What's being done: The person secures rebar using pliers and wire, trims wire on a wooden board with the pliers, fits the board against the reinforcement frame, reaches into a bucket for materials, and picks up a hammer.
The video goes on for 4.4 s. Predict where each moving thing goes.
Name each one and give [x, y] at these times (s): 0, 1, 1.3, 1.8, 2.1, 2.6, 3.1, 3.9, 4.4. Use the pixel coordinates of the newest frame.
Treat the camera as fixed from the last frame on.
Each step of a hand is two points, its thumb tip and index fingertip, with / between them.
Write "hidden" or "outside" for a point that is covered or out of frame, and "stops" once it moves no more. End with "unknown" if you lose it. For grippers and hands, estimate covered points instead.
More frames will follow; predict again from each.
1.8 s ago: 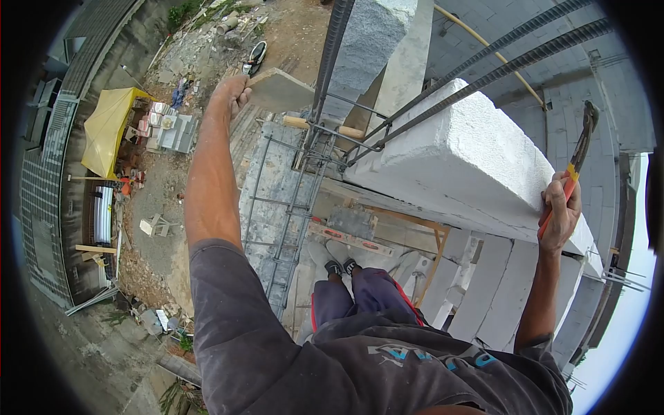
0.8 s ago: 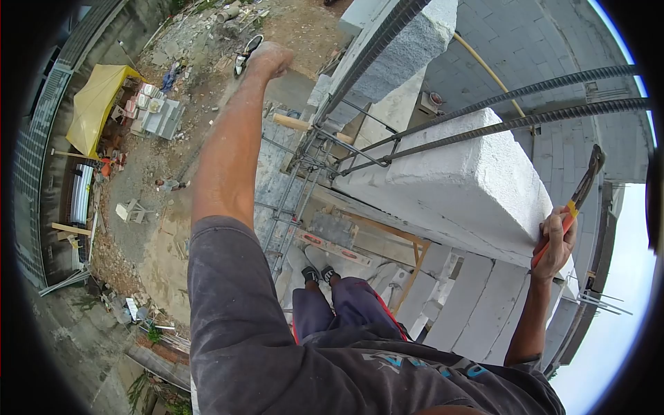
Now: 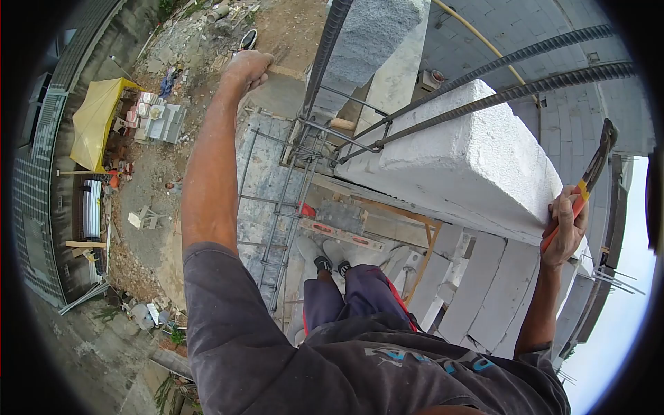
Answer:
left hand: [268, 60]/[265, 72] [254, 87]/[242, 71] [259, 87]/[245, 75] [274, 85]/[257, 69] [275, 85]/[261, 66] [277, 86]/[267, 68] stops

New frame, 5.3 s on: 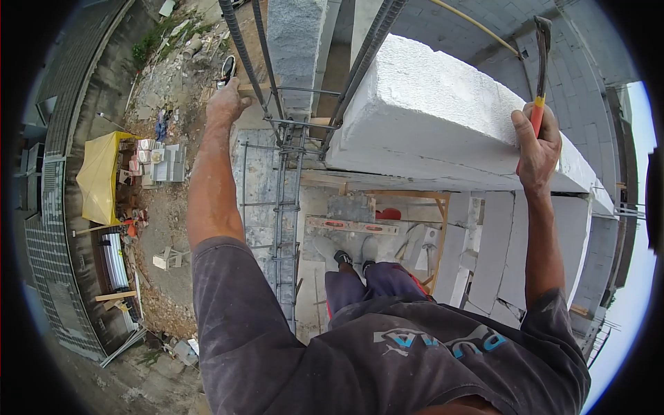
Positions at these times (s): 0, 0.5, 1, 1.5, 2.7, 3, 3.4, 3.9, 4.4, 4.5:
plywood board: [257, 108] [256, 108] [202, 111] [229, 236] [302, 231] [303, 232] [327, 285] [360, 329] stops
orange-handled pliers: [539, 101] [540, 100] [548, 102] [571, 121] [448, 274] [445, 277] [450, 295] [441, 311] [442, 312] [438, 305]
left hand: [250, 102]/[237, 90] [250, 102]/[237, 90] [185, 127]/[174, 134] [242, 304]/[255, 276] [270, 331]/[283, 293] [269, 326]/[288, 295] [274, 354]/[254, 320] [355, 333]/[334, 318] [362, 332]/[334, 322] [360, 330]/[330, 322]
right hand: [515, 112]/[525, 126] [516, 114]/[524, 124] [524, 118]/[528, 123] [564, 124]/[550, 116] [450, 315]/[437, 295] [449, 310]/[439, 292] [462, 318]/[450, 309] [454, 330]/[430, 298] [447, 332]/[425, 296] [443, 326]/[422, 291]

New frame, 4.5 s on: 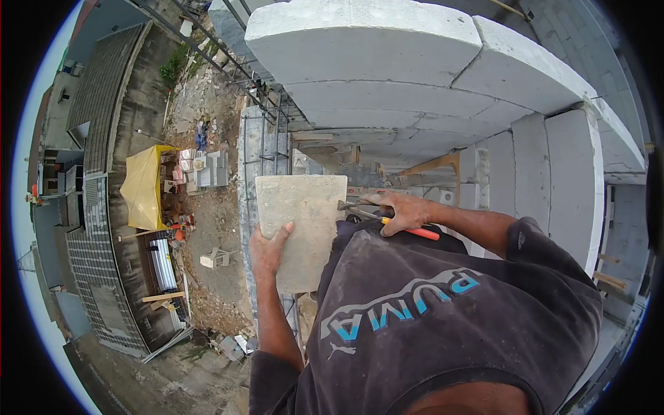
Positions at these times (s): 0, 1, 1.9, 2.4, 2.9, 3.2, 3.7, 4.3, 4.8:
plywood board: [301, 228] [297, 219] [318, 210] [338, 191] [354, 205] [354, 207] [356, 208] [354, 206] [340, 202]
orange-handled pliers: [382, 214] [379, 213] [389, 203] [400, 181] [407, 184] [416, 177] [417, 174] [418, 169] [385, 174]
left hand: [292, 225]/[276, 224] [293, 222]/[259, 207] [343, 186]/[314, 174] [349, 168]/[323, 154] [362, 181]/[336, 170] [363, 185]/[338, 174] [366, 185]/[342, 176] [369, 170]/[347, 172] [338, 157]/[320, 167]
right hand: [388, 236]/[367, 200] [379, 233]/[368, 194] [385, 225]/[373, 187] [396, 202]/[389, 165] [412, 206]/[400, 191] [424, 201]/[404, 182] [414, 189]/[401, 170] [413, 180]/[404, 161] [374, 184]/[379, 161]

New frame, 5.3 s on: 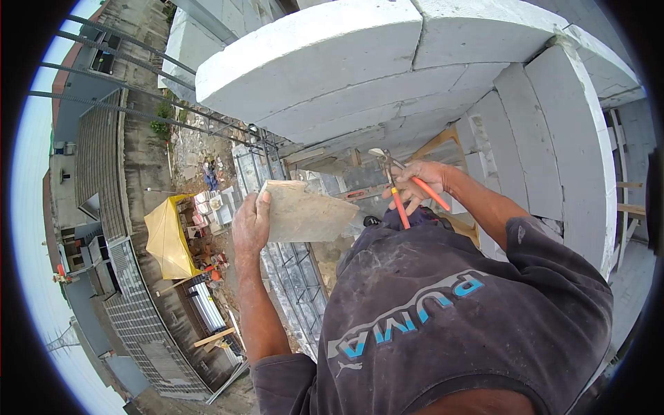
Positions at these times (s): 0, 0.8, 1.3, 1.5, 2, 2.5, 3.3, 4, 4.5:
plywood board: [303, 215] [316, 220] [316, 225] [317, 225] [318, 229] [324, 230] [313, 225] [309, 227] [309, 234]
orange-handled pliers: [402, 185] [394, 172] [381, 174] [379, 172] [376, 172] [379, 175] [357, 171] [374, 178] [360, 174]
triangular wood chip: [377, 153] [354, 150] hidden hidden hidden hidden hidden hidden hidden
left hand: [265, 193]/[258, 198] [285, 197]/[273, 201] [293, 196]/[278, 203] [296, 194]/[281, 200] [300, 197]/[285, 204] [314, 195]/[290, 194] [288, 183]/[272, 193] [292, 186]/[273, 190] [295, 192]/[276, 196]
right hand: [399, 181]/[385, 178] [395, 191]/[385, 182] [406, 206]/[381, 191] [409, 202]/[378, 186] [401, 193]/[365, 180] [400, 197]/[362, 164] [364, 179]/[353, 163] [398, 206]/[375, 189] [393, 201]/[368, 188]

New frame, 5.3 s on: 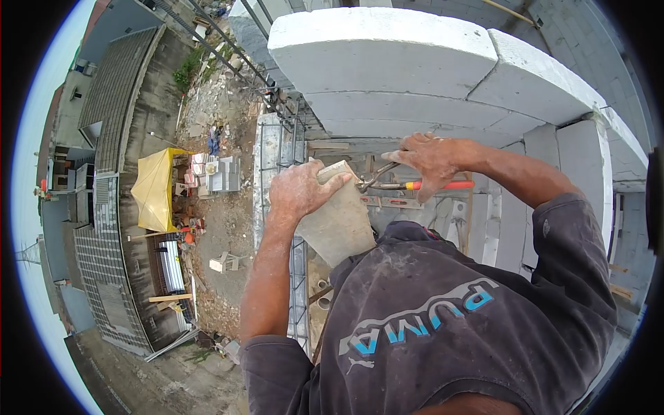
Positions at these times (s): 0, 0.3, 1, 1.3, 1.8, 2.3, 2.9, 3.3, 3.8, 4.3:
plywood board: [334, 216] [335, 215] [331, 215] [330, 212] [301, 189] [306, 171] [325, 195] [315, 213] [322, 215] [326, 205]
orange-handled pliers: [407, 173] [401, 170] [376, 170] [406, 186] [410, 191] [423, 176] [428, 27] [423, 25] [440, 6] outside
pointed wood splinter: hidden hidden hidden hidden [375, 161] [396, 128] [364, 14] [363, 12] [375, 7] [372, 8]
left hand: [346, 178]/[316, 178] [344, 173]/[314, 174] [327, 162]/[301, 171] [325, 178]/[295, 176] [287, 150]/[254, 158] [268, 141]/[250, 155] [273, 174]/[264, 193] [254, 207]/[261, 220] [265, 206]/[269, 220] [268, 200]/[273, 212]
right hand: [424, 196]/[391, 157] [418, 189]/[389, 159] [387, 189]/[381, 163] [422, 208]/[388, 185] [420, 209]/[398, 194] [428, 207]/[405, 179] [439, 59]/[432, 37] [429, 44]/[428, 37] [445, 4]/[444, 4] outside

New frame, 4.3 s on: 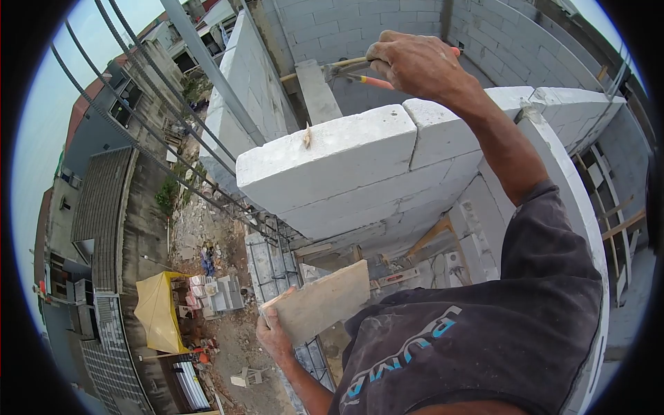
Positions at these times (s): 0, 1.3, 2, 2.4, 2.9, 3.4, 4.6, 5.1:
plywood board: [319, 302] [293, 272] [212, 272] [204, 271] [204, 230] [228, 212] [225, 227] [213, 221]
orange-handled pliers: [371, 70] [366, 123] [366, 123] [366, 123] [366, 123] [366, 123] hidden hidden
left hand: [270, 308]/[277, 317] [271, 305]/[239, 301] [198, 285]/[190, 282] [188, 287]/[178, 285] [190, 239]/[190, 235] [213, 217]/[215, 216] [211, 246]/[211, 242] [196, 239]/[193, 234]
right hand: [378, 68]/[378, 60] [317, 270]/[307, 255] [264, 159]/[267, 137] [275, 180]/[276, 149] [280, 183]/[272, 150] [282, 183]/[268, 151] [285, 182]/[277, 147] [284, 183]/[277, 145]

